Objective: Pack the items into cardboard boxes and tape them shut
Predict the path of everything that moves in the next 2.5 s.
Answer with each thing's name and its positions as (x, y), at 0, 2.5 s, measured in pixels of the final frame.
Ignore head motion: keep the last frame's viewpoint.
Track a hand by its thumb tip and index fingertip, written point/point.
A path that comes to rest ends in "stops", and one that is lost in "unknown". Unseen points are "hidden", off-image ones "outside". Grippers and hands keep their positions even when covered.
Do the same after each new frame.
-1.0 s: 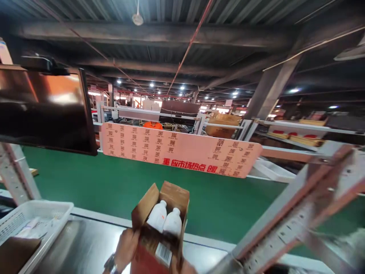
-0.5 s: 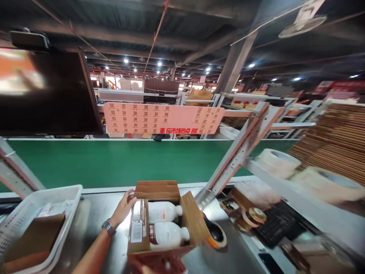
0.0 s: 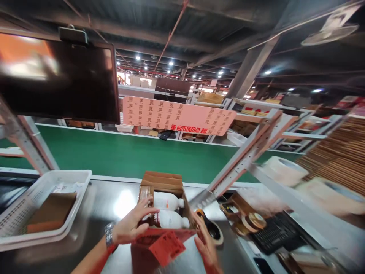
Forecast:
left hand: (149, 225)/(158, 211) (143, 213)/(141, 190)

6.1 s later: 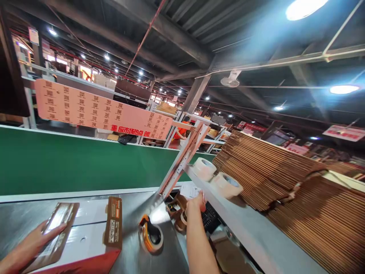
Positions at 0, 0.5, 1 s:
printed cardboard box of white bottles: (83, 237) (84, 240) (94, 238)
left hand: (67, 221)/(63, 224) (69, 220)/(69, 205) (58, 254)/(45, 230)

